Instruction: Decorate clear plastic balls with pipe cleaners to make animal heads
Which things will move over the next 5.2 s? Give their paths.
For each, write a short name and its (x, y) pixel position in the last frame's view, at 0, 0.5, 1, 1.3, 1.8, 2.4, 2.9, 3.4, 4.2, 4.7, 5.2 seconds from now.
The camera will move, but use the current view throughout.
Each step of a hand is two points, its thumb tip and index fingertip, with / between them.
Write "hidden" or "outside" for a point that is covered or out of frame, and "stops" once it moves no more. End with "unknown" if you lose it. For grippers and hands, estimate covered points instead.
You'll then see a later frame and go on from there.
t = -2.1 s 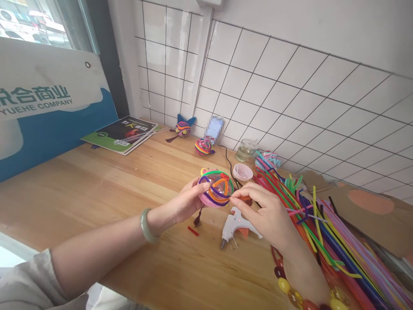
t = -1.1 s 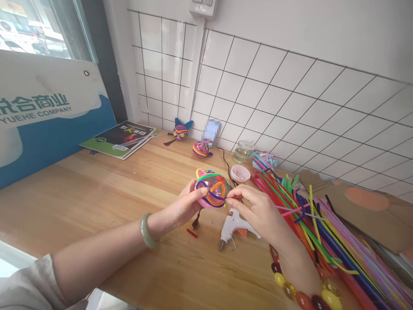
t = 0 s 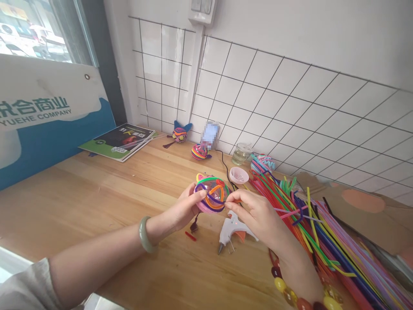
clear plastic ball decorated with pipe cleaners: (212, 195) (213, 195) (212, 196) (212, 195) (211, 196) (196, 177) (194, 176) (203, 185) (205, 187) (203, 186) (196, 178)
short orange pipe cleaner: hidden hidden hidden hidden hidden (217, 191) (214, 189) (206, 192) (209, 189) (206, 192) (181, 229)
left hand: (208, 191)/(214, 183) (208, 190)/(217, 184) (207, 189)/(215, 184) (206, 188)/(215, 186) (206, 187)/(214, 185) (196, 173)/(200, 171) (192, 170)/(198, 168) unknown
right hand: (228, 202)/(227, 208) (228, 202)/(227, 208) (226, 202)/(226, 207) (226, 202)/(224, 206) (225, 201)/(224, 206) (241, 188)/(242, 177) (229, 202)/(227, 195) (213, 200)/(208, 197) (216, 199)/(210, 193) (212, 201)/(205, 195) (191, 231)/(189, 242)

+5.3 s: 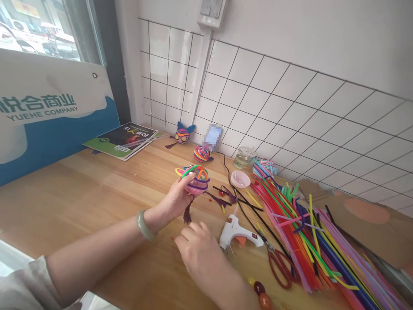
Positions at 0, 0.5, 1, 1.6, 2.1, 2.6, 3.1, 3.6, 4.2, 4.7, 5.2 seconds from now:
clear plastic ball decorated with pipe cleaners: (196, 179) (196, 175) (199, 179) (203, 183) (204, 185) stops
white hot glue gun: (232, 230) (230, 231) (243, 212) (232, 217) (230, 218) stops
left hand: (196, 172)/(202, 172) (192, 168)/(200, 170) (198, 174)/(205, 173) (203, 179)/(208, 182) (205, 182)/(210, 182) stops
right hand: (184, 241)/(181, 248) (235, 227)/(240, 237) (241, 218)/(236, 220) (231, 229)/(233, 214) (226, 227)/(231, 213) (226, 226)/(230, 212) stops

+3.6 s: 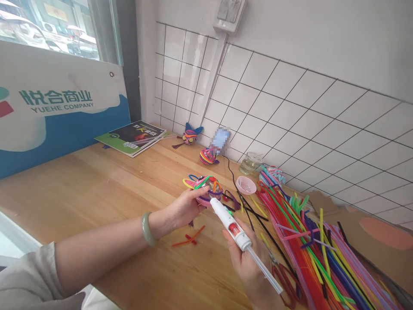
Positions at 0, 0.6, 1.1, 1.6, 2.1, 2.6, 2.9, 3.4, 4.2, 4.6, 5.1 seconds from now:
clear plastic ball decorated with pipe cleaners: (208, 190) (208, 190) (207, 190) (207, 191) (207, 190) (207, 188) (204, 185) (200, 172) (201, 179) (206, 189) (207, 190)
white hot glue gun: (232, 226) (232, 226) (231, 225) (231, 226) (232, 225) (254, 213) (260, 230) (233, 244) (217, 267) stops
short orange pipe cleaner: (190, 239) (190, 239) (190, 239) (190, 239) (190, 239) (190, 239) (190, 239) (190, 239) (207, 198) (213, 198) (211, 198)
left hand: (211, 187)/(214, 188) (210, 188)/(215, 188) (210, 187)/(216, 188) (210, 187)/(216, 187) (210, 187)/(216, 187) (208, 183)/(216, 187) (204, 179)/(210, 181) (196, 167)/(201, 167) (202, 173)/(209, 176) (208, 182)/(214, 184) (210, 184)/(216, 186)
right hand: (226, 235)/(233, 220) (226, 235)/(233, 219) (227, 234)/(233, 220) (226, 234)/(232, 220) (228, 233)/(233, 220) (258, 220)/(244, 226) (266, 228)/(256, 244) (230, 233)/(233, 232) (213, 204)/(207, 206) (216, 204)/(213, 206) (215, 203)/(213, 204)

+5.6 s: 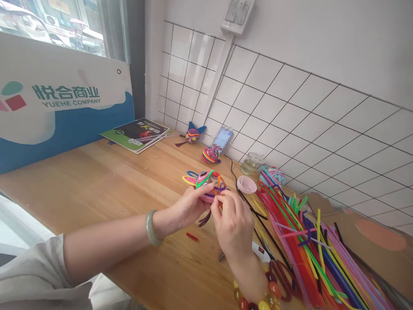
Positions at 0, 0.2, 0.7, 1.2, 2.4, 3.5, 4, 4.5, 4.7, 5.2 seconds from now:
clear plastic ball decorated with pipe cleaners: (211, 187) (211, 187) (210, 187) (208, 183) (213, 189) (216, 192) (217, 195) (217, 194) (218, 194) (217, 200)
short orange pipe cleaner: (216, 194) (216, 194) (215, 193) (212, 188) (215, 192) (219, 198) (220, 199) (220, 199) (220, 200) (218, 206)
left hand: (215, 183)/(219, 184) (216, 184)/(219, 184) (215, 184)/(221, 187) (211, 177)/(218, 181) (216, 181)/(221, 188) (217, 184)/(224, 196) (218, 186)/(225, 199) (216, 184)/(225, 198) (215, 185)/(226, 201) (215, 189)/(225, 206)
right hand: (218, 197)/(216, 200) (218, 197)/(216, 200) (216, 197)/(215, 198) (217, 198)/(213, 194) (224, 201)/(217, 198) (230, 201)/(226, 202) (231, 203)/(229, 206) (233, 205)/(227, 205) (232, 205)/(230, 208) (231, 209)/(230, 211)

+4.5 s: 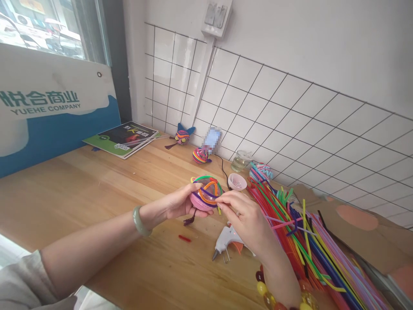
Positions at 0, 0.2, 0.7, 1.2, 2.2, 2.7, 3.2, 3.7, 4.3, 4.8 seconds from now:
clear plastic ball decorated with pipe cleaners: (206, 194) (206, 194) (206, 200) (207, 204) (209, 208) stops
short orange pipe cleaner: (208, 199) (207, 199) (206, 206) (207, 211) (208, 215) stops
left hand: (204, 184)/(215, 197) (203, 185)/(215, 200) (204, 189)/(215, 205) (204, 192)/(213, 213) (206, 195)/(213, 218) stops
right hand: (221, 203)/(215, 204) (220, 204)/(218, 207) (219, 207)/(219, 209) (220, 212)/(221, 217) (220, 215)/(222, 222) stops

